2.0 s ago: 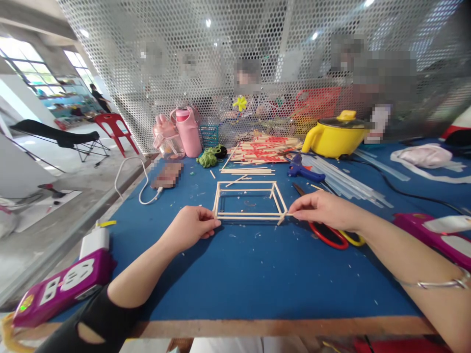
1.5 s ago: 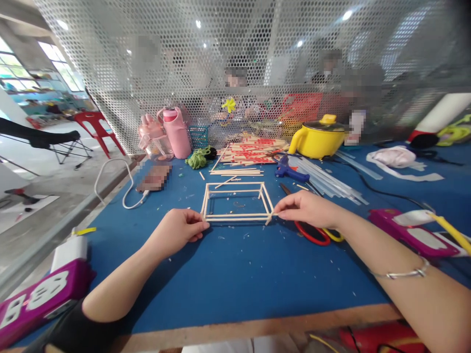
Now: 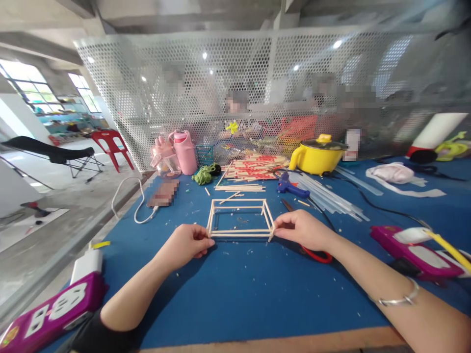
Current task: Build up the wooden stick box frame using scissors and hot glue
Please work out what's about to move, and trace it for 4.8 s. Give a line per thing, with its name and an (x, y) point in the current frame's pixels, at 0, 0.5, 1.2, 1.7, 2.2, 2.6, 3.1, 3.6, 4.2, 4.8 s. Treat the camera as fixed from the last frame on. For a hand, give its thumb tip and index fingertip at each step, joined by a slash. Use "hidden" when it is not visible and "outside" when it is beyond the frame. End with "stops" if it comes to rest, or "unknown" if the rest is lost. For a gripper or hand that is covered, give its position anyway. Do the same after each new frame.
thin wooden stick: (241, 231) (281, 188) (265, 174) (242, 190) (240, 197) stops
pair of thin wooden sticks: hidden hidden hidden hidden hidden hidden (239, 192) (238, 194) (252, 174) (241, 195)
left hand: (217, 241)/(211, 244) (209, 205)/(204, 209) (233, 194)/(231, 196) (199, 206)/(200, 207) (210, 213)/(211, 215) (210, 218)/(211, 222) (210, 217)/(213, 218) stops
right hand: (272, 231)/(273, 237) (306, 193)/(309, 195) (285, 183)/(286, 185) (266, 192)/(256, 189) (270, 215)/(267, 220) (280, 231)/(272, 237) (248, 191)/(247, 188) (249, 196)/(249, 193) (248, 191)/(247, 188) (257, 201)/(259, 200)

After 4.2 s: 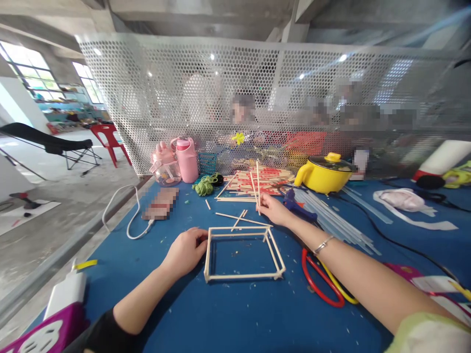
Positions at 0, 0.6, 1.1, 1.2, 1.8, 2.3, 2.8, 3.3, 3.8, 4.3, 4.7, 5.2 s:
thin wooden stick: (244, 220) (244, 220) (242, 217) (241, 220) (245, 209) stops
pair of thin wooden sticks: (256, 188) (243, 211) (244, 210) (247, 205) stops
thin wooden stick: hidden hidden hidden hidden (241, 199) (244, 199) (247, 252) (239, 258) (243, 268) (241, 267) (239, 273) (239, 275)
left hand: (208, 238)/(213, 238) (208, 238)/(212, 238) (206, 238)/(212, 236) (206, 238)/(212, 236) (207, 237)/(213, 235) (204, 236)/(207, 232) (201, 256)/(201, 255) (207, 263)/(209, 252) (212, 267)/(214, 251) (212, 268)/(214, 251) (213, 270)/(214, 254) (212, 269)/(213, 256)
right hand: (251, 209)/(250, 203) (260, 221)/(262, 220) (261, 222)/(264, 222) (261, 223)/(264, 222) (260, 206)/(259, 200) (267, 200)/(266, 197) (286, 255)/(284, 257) (265, 255)/(262, 260) (271, 254)/(263, 248) (243, 266)/(232, 268) (247, 275)/(238, 280) (244, 278)/(236, 283)

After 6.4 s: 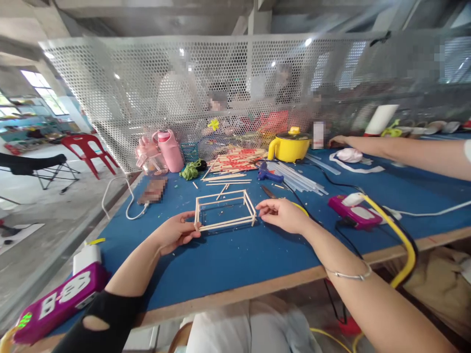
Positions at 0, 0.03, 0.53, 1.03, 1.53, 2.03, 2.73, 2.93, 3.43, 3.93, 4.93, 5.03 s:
wooden stick box frame: (224, 211) (224, 211) (223, 210) (223, 211) (223, 210) (221, 208) (219, 219) (216, 207) stops
thin wooden stick: (227, 223) (227, 223) (226, 222) (226, 221) (226, 221) (246, 210) (304, 210) (302, 220) (268, 233) (260, 229) (256, 232) (260, 236)
red and yellow handled scissors: (283, 205) (283, 205) (283, 205) (283, 205) (283, 205) (283, 205) (283, 205) (283, 205) (283, 205) (283, 205) (313, 254) (311, 259)
left hand: (201, 224)/(201, 214) (201, 224)/(201, 214) (201, 223)/(200, 213) (200, 222)/(198, 213) (200, 222)/(199, 213) (199, 220)/(195, 212) (228, 237)/(232, 233) (227, 227)/(228, 231) (265, 238)/(271, 237) (262, 233)/(265, 244) (274, 221)/(276, 229) (275, 224)/(277, 237)
right hand: (262, 216)/(257, 211) (261, 217)/(256, 212) (254, 218)/(255, 221) (253, 218)/(254, 220) (254, 218)/(251, 221) (273, 207)/(272, 211) (339, 214)/(340, 217) (339, 223)/(339, 227) (278, 231)/(272, 240) (273, 217)/(269, 219) (318, 272)/(290, 234) (316, 276)/(284, 240)

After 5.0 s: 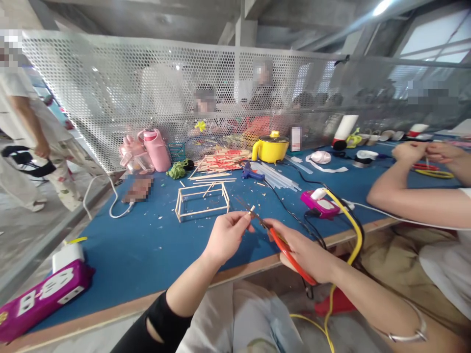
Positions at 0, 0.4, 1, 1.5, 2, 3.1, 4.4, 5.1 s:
thin wooden stick: (240, 224) (241, 226) (245, 235) (214, 236) (220, 192) (204, 209) stops
red and yellow handled scissors: (281, 240) (280, 239) (274, 237) (276, 207) (263, 203) stops
left hand: (252, 213)/(255, 224) (251, 219)/(254, 234) (254, 227)/(258, 243) (229, 235)/(246, 232) (222, 201)/(224, 198) (187, 217)/(186, 212) (189, 211)/(179, 199) (188, 207)/(180, 200)
right hand: (285, 253)/(261, 227) (276, 245)/(272, 238) (275, 242)/(273, 241) (267, 206)/(280, 214) (223, 199)/(212, 201) (217, 202)/(211, 208) (220, 203)/(214, 210) (240, 194)/(232, 183)

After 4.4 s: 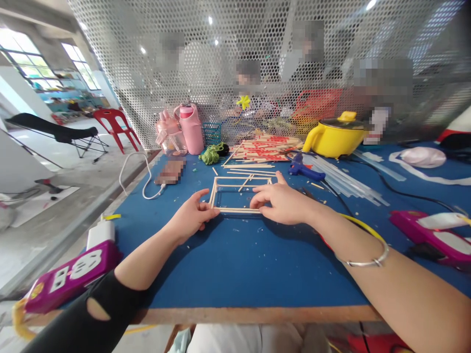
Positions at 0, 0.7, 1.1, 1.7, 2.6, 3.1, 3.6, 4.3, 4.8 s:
left hand: (223, 210)/(211, 191) (223, 206)/(212, 193) (223, 206)/(213, 193) (220, 214)/(211, 192) (220, 206)/(211, 195) (223, 210)/(214, 196) (199, 202)/(192, 182) (196, 199)/(197, 192) (191, 192)/(187, 195)
right hand: (265, 207)/(255, 215) (296, 200)/(284, 182) (283, 218)/(270, 198) (282, 219)/(270, 197) (280, 221)/(270, 197) (282, 217)/(272, 196) (294, 226)/(295, 222) (362, 229)/(357, 234) (300, 169)/(304, 158)

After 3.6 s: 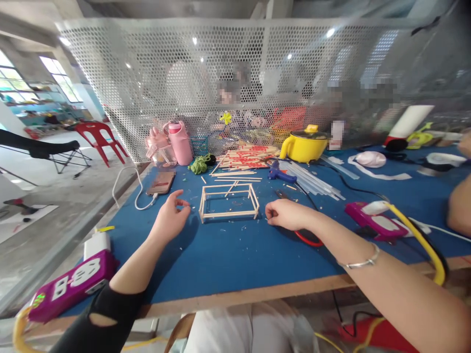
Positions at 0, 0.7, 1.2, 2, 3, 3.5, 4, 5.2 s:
thin wooden stick: (229, 214) (229, 214) (229, 214) (234, 213) (229, 211) (305, 253) (283, 237) (240, 224)
blue hot glue gun: (280, 174) (280, 174) (278, 170) (279, 171) (332, 191) (383, 178) outside (365, 264)
left hand: (190, 207)/(183, 191) (187, 205)/(188, 199) (182, 199)/(178, 202) (237, 212)/(236, 217) (232, 209)/(237, 209) (316, 259)/(312, 263) (295, 240)/(292, 247) (240, 226)/(248, 222)
right hand: (271, 222)/(271, 219) (318, 219)/(316, 223) (275, 174)/(277, 165) (280, 175)/(283, 170) (322, 202)/(318, 190) (366, 185)/(353, 182) outside (365, 274)/(339, 266)

